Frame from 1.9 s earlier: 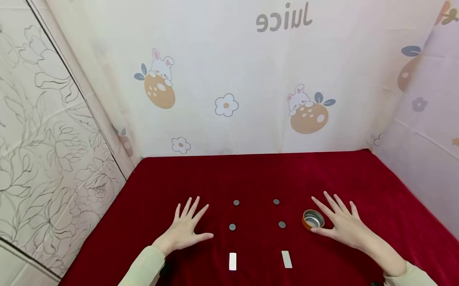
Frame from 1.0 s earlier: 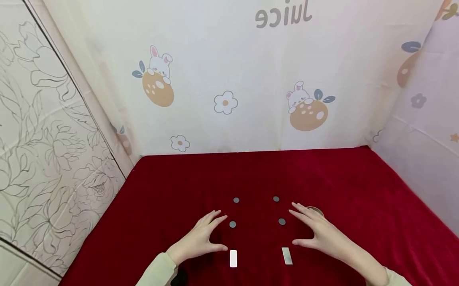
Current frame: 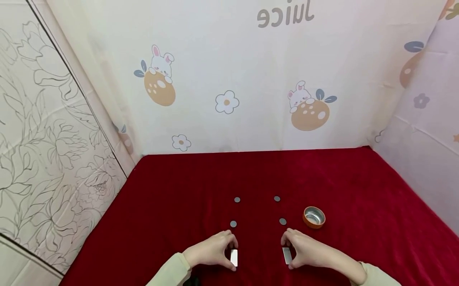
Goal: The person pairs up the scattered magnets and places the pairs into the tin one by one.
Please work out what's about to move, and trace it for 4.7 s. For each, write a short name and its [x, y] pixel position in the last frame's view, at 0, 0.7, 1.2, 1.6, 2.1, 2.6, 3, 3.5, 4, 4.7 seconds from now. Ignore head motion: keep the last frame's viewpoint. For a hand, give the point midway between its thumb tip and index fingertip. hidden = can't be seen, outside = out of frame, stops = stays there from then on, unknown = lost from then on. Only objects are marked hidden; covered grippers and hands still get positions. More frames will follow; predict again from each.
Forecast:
silver rectangular magnet: [234, 257] [240, 257] [247, 258] [250, 259] [252, 258] [255, 259] [255, 260] [255, 262] [260, 246] [272, 224]
silver rectangular magnet: [287, 256] [284, 256] [277, 257] [272, 257] [266, 258] [262, 260] [262, 262] [262, 265] [268, 249] [280, 225]
left hand: [243, 261] [248, 263] [256, 263] [259, 264] [261, 262] [261, 262] [262, 263] [263, 261] [268, 245] [280, 221]
right hand: [293, 259] [292, 258] [286, 260] [279, 262] [273, 263] [270, 264] [270, 255] [291, 232] [311, 217] [321, 213]

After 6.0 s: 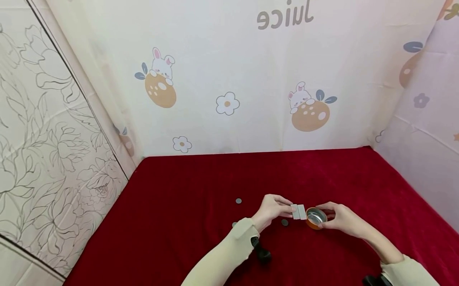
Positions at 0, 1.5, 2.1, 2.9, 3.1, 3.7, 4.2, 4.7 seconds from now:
silver rectangular magnet: [296, 212] [309, 215] [310, 213] [313, 219] hidden hidden hidden hidden
silver rectangular magnet: [302, 212] [316, 218] [315, 217] [317, 221] hidden hidden hidden hidden
left hand: [302, 208] [318, 211] [318, 213] [321, 213] [320, 213] [300, 210] [278, 210] [262, 215]
right hand: [324, 219] [324, 218] [324, 218] [323, 219] [323, 219] [311, 212] [298, 214] [291, 218]

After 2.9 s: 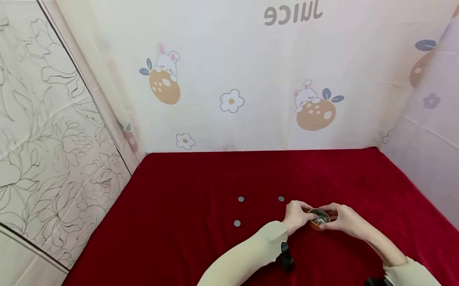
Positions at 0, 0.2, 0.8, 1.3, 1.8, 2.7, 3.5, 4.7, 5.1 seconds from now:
dark gray round magnet: [237, 223] [237, 223] [237, 223] [237, 223] [237, 223] [237, 223] [244, 225] [263, 225] [264, 225]
dark gray round magnet: [287, 222] [287, 222] [287, 222] [287, 222] [287, 222] [287, 222] [284, 224] [269, 224] [269, 224]
left hand: [325, 214] [324, 214] [304, 210] [281, 210] [265, 215] [247, 227] [252, 228] [272, 228] [272, 228]
right hand: [326, 220] [327, 220] [314, 213] [302, 214] [294, 219] [292, 225] [291, 225] [276, 228] [276, 228]

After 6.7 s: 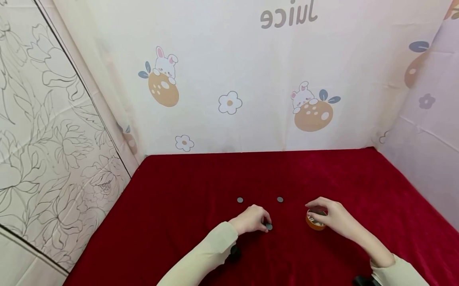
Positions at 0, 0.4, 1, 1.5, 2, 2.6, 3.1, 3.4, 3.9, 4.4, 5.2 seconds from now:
dark gray round magnet: [264, 224] [264, 225] [274, 219] [285, 215] [295, 212] [307, 211] [313, 212] [313, 211] hidden hidden hidden
dark gray round magnet: [269, 227] [269, 227] [279, 222] [290, 217] [301, 214] [312, 213] [318, 214] [318, 212] hidden hidden hidden
left hand: [278, 230] [277, 229] [287, 225] [299, 220] [309, 217] [320, 216] [325, 217] [326, 216] [320, 213] [304, 206] [276, 200]
right hand: [316, 214] [324, 213] [328, 216] [327, 218] [327, 219] [326, 219] [327, 219] [326, 219] [326, 219] [317, 208] [296, 200]

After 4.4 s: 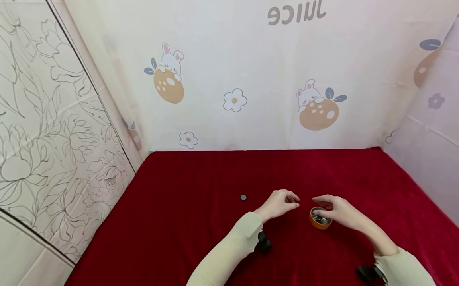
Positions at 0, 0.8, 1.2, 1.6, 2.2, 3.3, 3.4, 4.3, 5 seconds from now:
dark gray round magnet: [243, 197] [243, 197] [243, 197] [243, 197] [243, 197] [247, 199] [248, 199] [258, 202] [262, 204]
dark gray round magnet: [283, 197] [283, 197] [283, 197] [283, 197] [283, 197] [280, 198] [279, 198] [271, 202] [267, 204]
left hand: [308, 205] [280, 199] [270, 199] [258, 197] [252, 200] [256, 201] [257, 201] [267, 205] [272, 207]
right hand: [321, 207] [300, 198] [295, 198] [292, 198] [289, 199] [287, 201] [286, 201] [278, 204] [275, 205]

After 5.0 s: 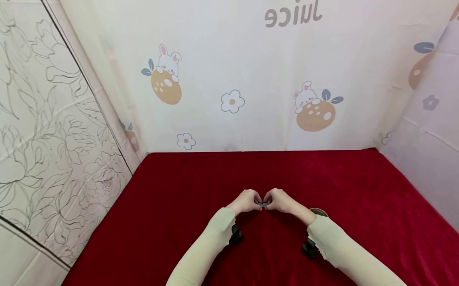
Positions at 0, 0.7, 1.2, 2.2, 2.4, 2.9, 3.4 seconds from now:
dark gray round magnet: [260, 205] [261, 204] [263, 204] [266, 203] [272, 203] [286, 205] [299, 208]
dark gray round magnet: [265, 205] [266, 205] [267, 206] [270, 205] [276, 205] [291, 207] [304, 209]
left hand: [270, 208] [273, 208] [275, 208] [279, 208] [284, 209] [298, 211] [313, 213]
right hand: [272, 206] [286, 206] [300, 210] [325, 214] [327, 216] stops

